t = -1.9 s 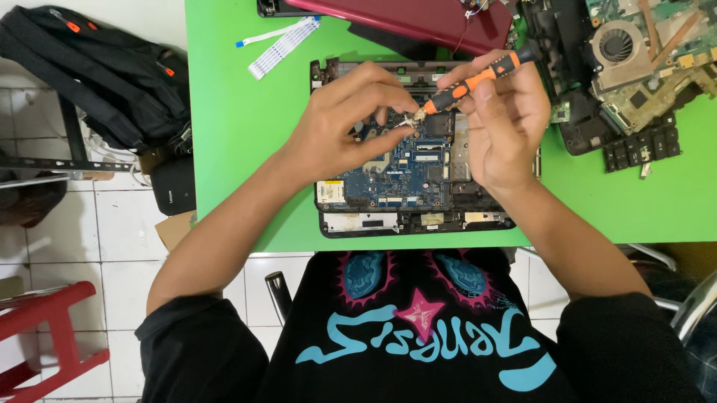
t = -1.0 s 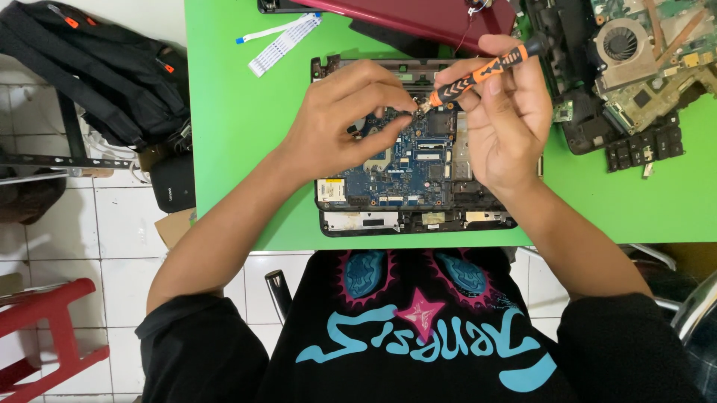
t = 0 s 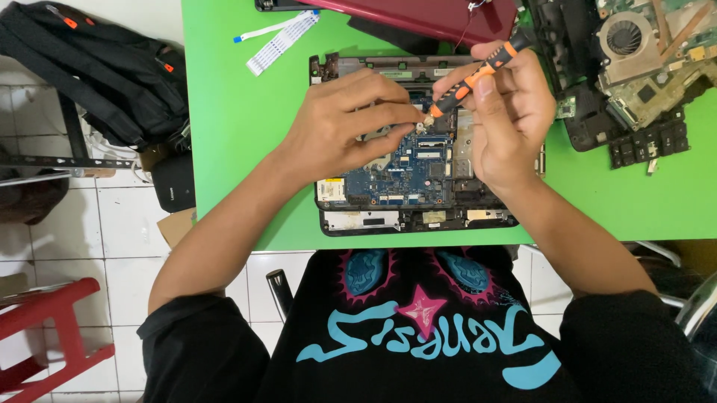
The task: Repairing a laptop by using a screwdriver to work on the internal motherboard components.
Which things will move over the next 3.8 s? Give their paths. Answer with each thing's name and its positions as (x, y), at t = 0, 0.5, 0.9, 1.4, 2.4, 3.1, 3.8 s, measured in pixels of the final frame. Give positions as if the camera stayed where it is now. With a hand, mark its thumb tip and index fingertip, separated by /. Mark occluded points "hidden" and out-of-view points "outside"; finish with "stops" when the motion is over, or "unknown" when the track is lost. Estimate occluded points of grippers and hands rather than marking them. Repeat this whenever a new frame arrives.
orange and black screwdriver: (474, 79) (454, 91) (449, 88) (449, 84) (431, 99) (504, 69) (497, 71)
left hand: (413, 123)/(418, 117) (417, 141)/(417, 143) (412, 145)/(424, 140) (420, 140)/(422, 143) (416, 156)/(417, 158) (406, 104)/(396, 54) (408, 107)/(385, 71)
right hand: (483, 77)/(476, 60) (454, 93)/(446, 75) (451, 83)/(442, 64) (441, 80)/(447, 66) (421, 101)/(422, 82) (516, 59)/(520, 50) (508, 64)/(509, 56)

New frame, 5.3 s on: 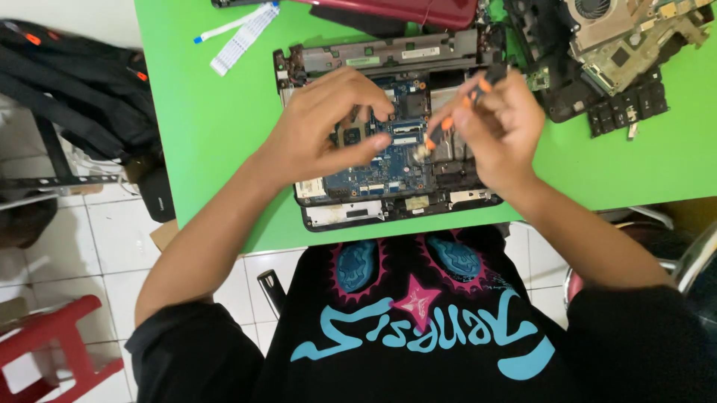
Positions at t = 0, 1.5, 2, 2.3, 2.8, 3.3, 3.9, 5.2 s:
orange and black screwdriver: (462, 107) (450, 166) (451, 160) (483, 111) (456, 44) (435, 63) (437, 68) (444, 66)
left hand: (386, 132)/(388, 114) (402, 152)/(407, 138) (403, 153)/(407, 137) (406, 152)/(410, 139) (380, 100)/(376, 92) (384, 97)/(391, 92) (371, 86)/(377, 80) (380, 113)/(383, 110)
right hand: (458, 107)/(463, 100) (439, 173)/(443, 157) (443, 165)/(450, 153) (490, 100)/(503, 100) (467, 35)/(470, 22) (441, 60)/(438, 49) (446, 63)/(443, 54) (450, 60)/(454, 48)

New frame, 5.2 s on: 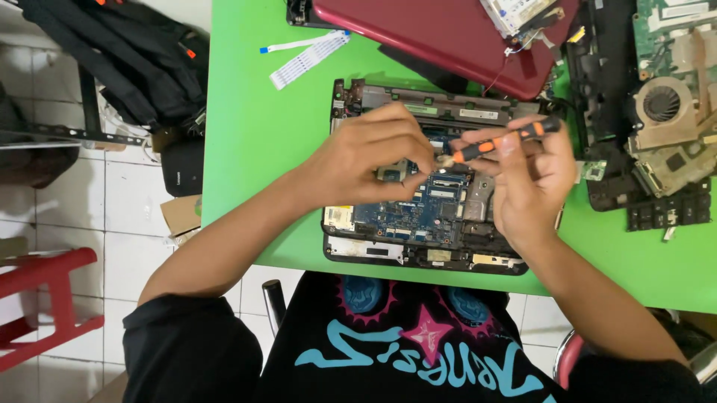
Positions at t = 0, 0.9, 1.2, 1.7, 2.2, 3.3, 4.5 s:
orange and black screwdriver: (501, 141) (519, 148) (519, 147) (528, 146) (518, 165) (522, 230) (504, 223)
left hand: (430, 176)/(435, 176) (427, 159)/(429, 160) (432, 164)/(425, 163) (435, 177)/(436, 164) (428, 172)/(439, 168) (437, 214)/(446, 199) (432, 223)/(442, 210)
right hand: (509, 138)/(514, 126) (530, 145)/(531, 135) (530, 146)/(533, 135) (540, 142)/(537, 136) (515, 164)/(526, 157) (516, 235)/(529, 217) (501, 228)/(516, 212)

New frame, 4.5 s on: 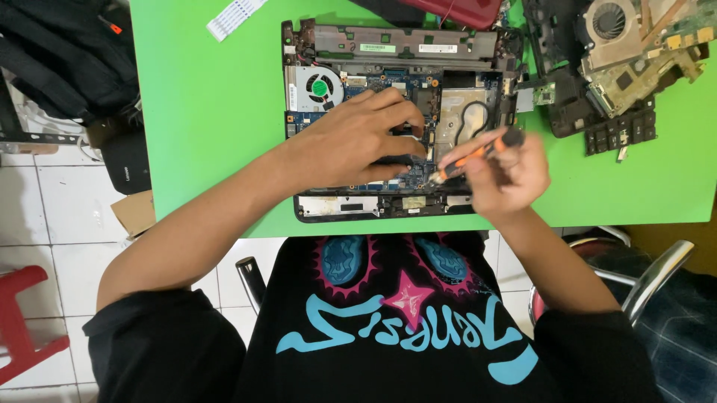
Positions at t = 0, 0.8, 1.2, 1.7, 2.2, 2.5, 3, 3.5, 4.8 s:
orange and black screwdriver: (476, 156) (482, 68) (475, 73) (478, 76) (490, 72) (469, 74) (467, 71) (479, 60) (432, 40)
left hand: (405, 169)/(413, 154) (402, 106)/(400, 103) (408, 114)/(416, 108) (402, 94)/(411, 85) (407, 105)/(419, 63) (407, 118)/(413, 97) (405, 110)/(403, 92) (342, 27)/(354, 25) (373, 87)/(378, 72)
right hand: (473, 160)/(486, 142) (496, 58)/(496, 44) (481, 67)/(481, 61) (491, 72)/(486, 57) (505, 71)/(494, 51) (495, 69)/(483, 41) (474, 77)/(453, 72) (484, 60)/(475, 59) (431, 40)/(420, 47)

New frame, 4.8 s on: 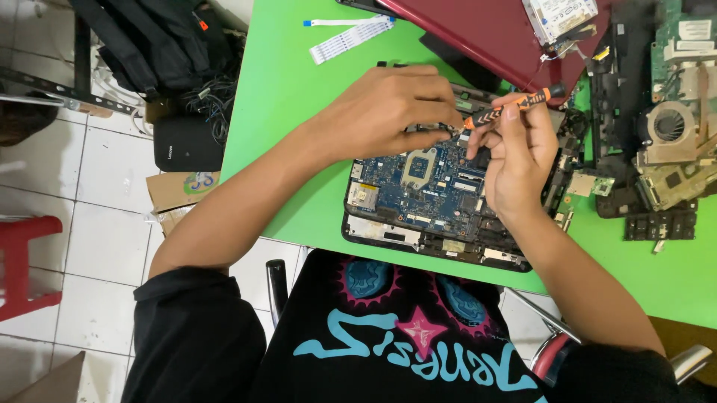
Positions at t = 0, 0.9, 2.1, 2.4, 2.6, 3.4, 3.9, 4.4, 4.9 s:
left hand: (449, 135)/(458, 124) (455, 124)/(454, 122) (459, 128)/(464, 121) (457, 126)/(467, 115) (458, 121)/(458, 118) (460, 120)/(467, 117) (460, 130)/(467, 126) (465, 138)/(467, 133) (467, 134)/(471, 128)
right hand: (510, 108)/(496, 110) (513, 108)/(499, 109) (521, 110)/(501, 107) (522, 110)/(502, 108) (520, 109)/(502, 108) (522, 112)/(501, 108) (526, 110)/(498, 95) (501, 113)/(498, 101) (502, 114)/(501, 100)

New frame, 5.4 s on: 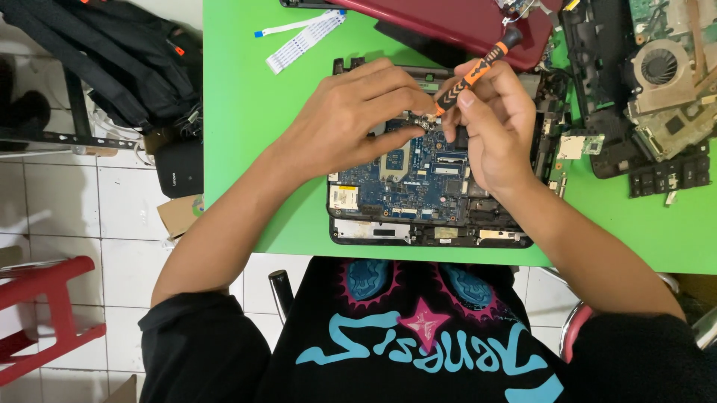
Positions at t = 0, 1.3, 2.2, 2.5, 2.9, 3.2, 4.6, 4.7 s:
left hand: (427, 124)/(431, 111) (422, 120)/(415, 113) (419, 121)/(409, 119) (410, 106)/(403, 103) (413, 100)/(403, 97) stops

